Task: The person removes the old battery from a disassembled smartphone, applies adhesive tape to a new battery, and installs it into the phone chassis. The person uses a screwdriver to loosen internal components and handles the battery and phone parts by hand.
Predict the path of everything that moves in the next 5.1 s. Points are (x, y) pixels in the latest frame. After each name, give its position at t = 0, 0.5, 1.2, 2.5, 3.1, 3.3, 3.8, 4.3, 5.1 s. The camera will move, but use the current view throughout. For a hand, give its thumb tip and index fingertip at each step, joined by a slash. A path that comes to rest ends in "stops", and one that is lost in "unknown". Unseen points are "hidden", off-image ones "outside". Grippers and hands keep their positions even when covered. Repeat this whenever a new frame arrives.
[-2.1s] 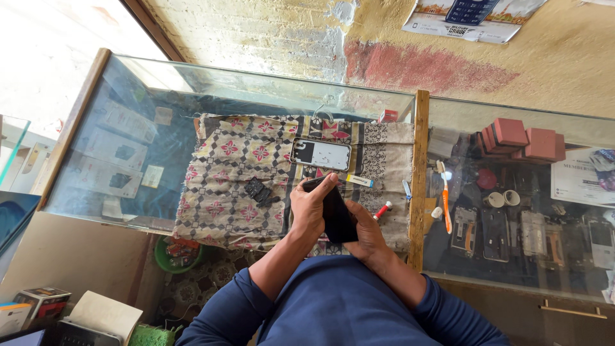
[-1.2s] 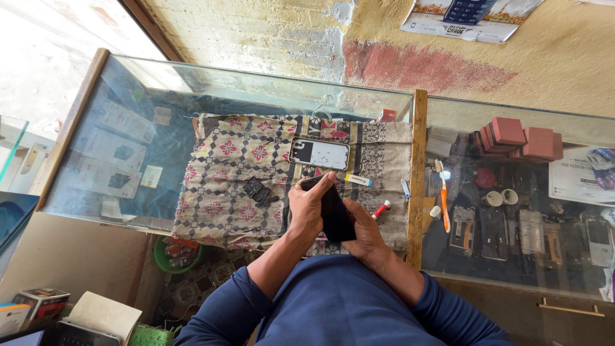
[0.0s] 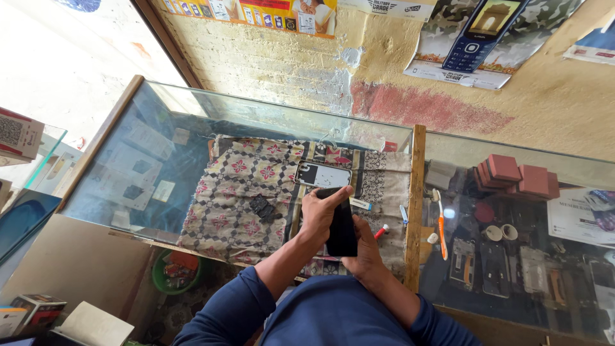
black smartphone with back cover removed: (339, 223) (342, 229) (336, 212) (332, 211) (331, 210) (332, 212) (328, 215) (306, 214) (309, 223)
silver phone battery with yellow edges: hidden hidden hidden (338, 224) (335, 221) (336, 224) (344, 225) (389, 210) (346, 216)
left hand: (352, 186)/(345, 193) (356, 189)/(348, 194) (321, 184)/(327, 185) (317, 213)/(343, 206) (317, 206)/(345, 207) (318, 209)/(348, 212) (315, 209)/(340, 207) (294, 204)/(319, 203) (314, 222)/(304, 205)
right hand: (354, 202)/(337, 204) (356, 206)/(341, 207) (342, 228)/(337, 215) (351, 217)/(355, 211) (348, 222)/(353, 223) (348, 225)/(355, 227) (354, 224)/(362, 223) (396, 216)/(411, 193) (348, 215)/(355, 186)

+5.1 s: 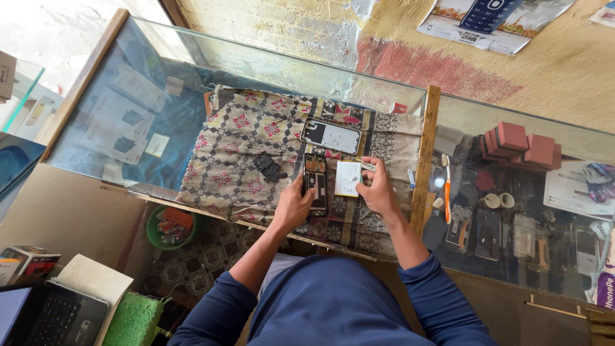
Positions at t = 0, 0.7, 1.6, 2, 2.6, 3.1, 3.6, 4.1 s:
black smartphone with back cover removed: (315, 184) (320, 166) stops
silver phone battery with yellow edges: (348, 179) (365, 185) (425, 182) (419, 191) (378, 205) (382, 213) (383, 218) (393, 201)
left hand: (315, 184)/(305, 166) (334, 191)/(336, 174) (395, 215)/(395, 187) (388, 196)/(395, 184) (371, 187)/(378, 177) (375, 194)/(382, 186) (375, 197)/(384, 190) (369, 220)/(378, 183)
right hand: (350, 178)/(359, 149) (377, 198)/(387, 159) (406, 202)/(413, 204) (384, 222)/(392, 215) (393, 191)/(390, 171) (395, 199)/(393, 182) (398, 203)/(393, 186) (408, 180)/(409, 163)

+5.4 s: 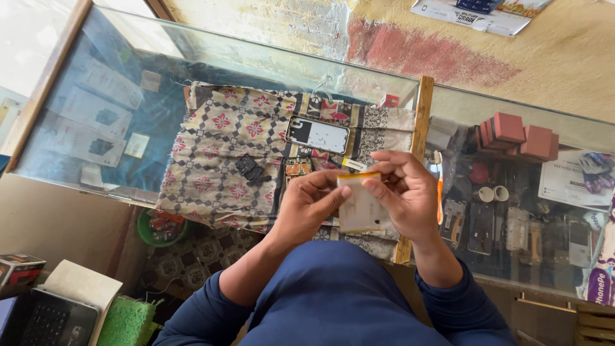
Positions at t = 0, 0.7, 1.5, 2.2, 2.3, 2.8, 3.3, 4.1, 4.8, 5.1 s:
silver phone battery with yellow edges: (361, 203) (346, 203) (373, 232) (374, 233) (374, 233) (362, 216) (368, 196) (358, 197) (346, 182) (344, 223)
left hand: (344, 190)/(350, 177) (333, 190)/(339, 173) (366, 212)/(376, 192) (367, 213)/(378, 194) (367, 213)/(378, 193) (352, 197)/(359, 182) (357, 203)/(358, 165) (352, 200)/(353, 170) (336, 198)/(336, 191) (336, 220)/(343, 224)
right hand: (370, 180)/(379, 153) (337, 191)/(336, 182) (394, 201)/(410, 191) (394, 202)/(410, 191) (394, 202)/(410, 190) (381, 153)/(382, 150) (376, 168)/(369, 157) (379, 173)/(373, 181) (359, 204)/(354, 182) (342, 222)/(333, 205)

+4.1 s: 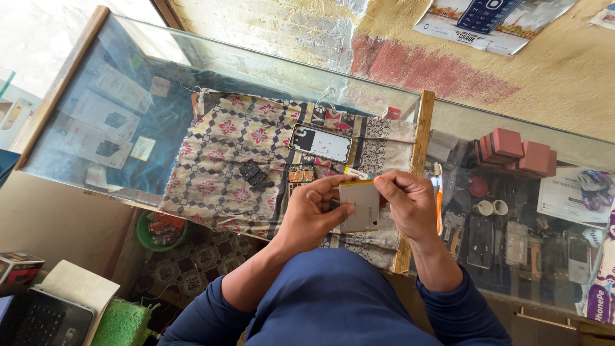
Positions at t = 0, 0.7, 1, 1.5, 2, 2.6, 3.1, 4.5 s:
black smartphone with back cover removed: (299, 182) (299, 182) (299, 182) (299, 182) (298, 196) (295, 195) (294, 195) (300, 193)
silver phone battery with yellow edges: (359, 206) (348, 191) (344, 232) (320, 192) (311, 202) (312, 204) stops
left hand: (353, 208)/(355, 179) (337, 207)/(337, 200) (336, 229)/(343, 233) (309, 227)/(293, 188) (310, 231)/(297, 184) (310, 232)/(299, 184) (311, 231)/(299, 183) (311, 235)/(308, 195)
right hand: (380, 183)/(374, 190) (359, 213)/(356, 191) (342, 230)/(333, 213) (316, 193)/(320, 173) (308, 206)/(314, 175) (311, 209)/(316, 179) (311, 208)/(313, 179) (316, 215)/(321, 184)

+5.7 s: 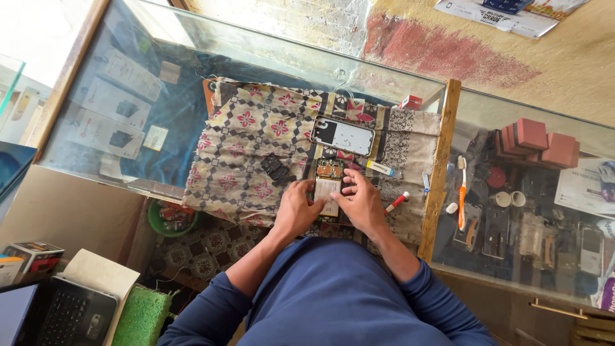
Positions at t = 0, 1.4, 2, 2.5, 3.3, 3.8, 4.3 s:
black smartphone with back cover removed: (328, 188) (343, 182) (353, 183) (354, 184) (352, 177) (351, 186) (353, 188)
silver phone battery with yellow edges: (327, 196) (341, 191) (349, 195) (349, 195) (352, 188) (349, 197) (352, 199)
left hand: (326, 198)/(313, 177) (346, 197)/(335, 179) (352, 205)/(341, 185) (354, 205)/(342, 181) (351, 189)/(347, 174) (350, 164)/(347, 166) (356, 165)/(356, 165)
right hand: (327, 190)/(343, 162) (367, 175)/(362, 152) (369, 177)/(368, 152) (371, 176)/(369, 147) (368, 186)/(361, 173) (360, 199)/(359, 183) (361, 201)/(362, 187)

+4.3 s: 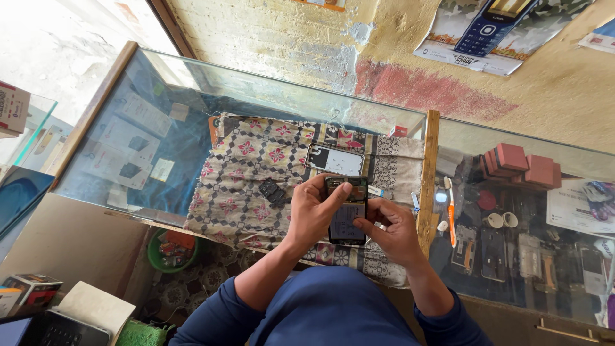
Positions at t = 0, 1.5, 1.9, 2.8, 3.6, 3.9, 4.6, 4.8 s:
black smartphone with back cover removed: (347, 210) (345, 215) (340, 211) (341, 193) (342, 191) (344, 178) (321, 181) (320, 183)
silver phone battery with yellow edges: (347, 221) (347, 226) (343, 222) (346, 203) (347, 198) (348, 188) (324, 191) (323, 192)
left hand: (348, 187)/(349, 188) (353, 195)/(353, 188) (347, 187)/(341, 181) (326, 184)/(331, 187) (315, 178)/(320, 180) (311, 176)/(335, 165) (290, 172)/(329, 156) (290, 171)/(328, 157)
right hand: (356, 223)/(357, 210) (354, 230)/(355, 217) (353, 221)/(348, 213) (335, 229)/(359, 187) (339, 235)/(386, 192) (337, 236)/(385, 195) (391, 233)/(381, 228) (389, 226)/(384, 225)

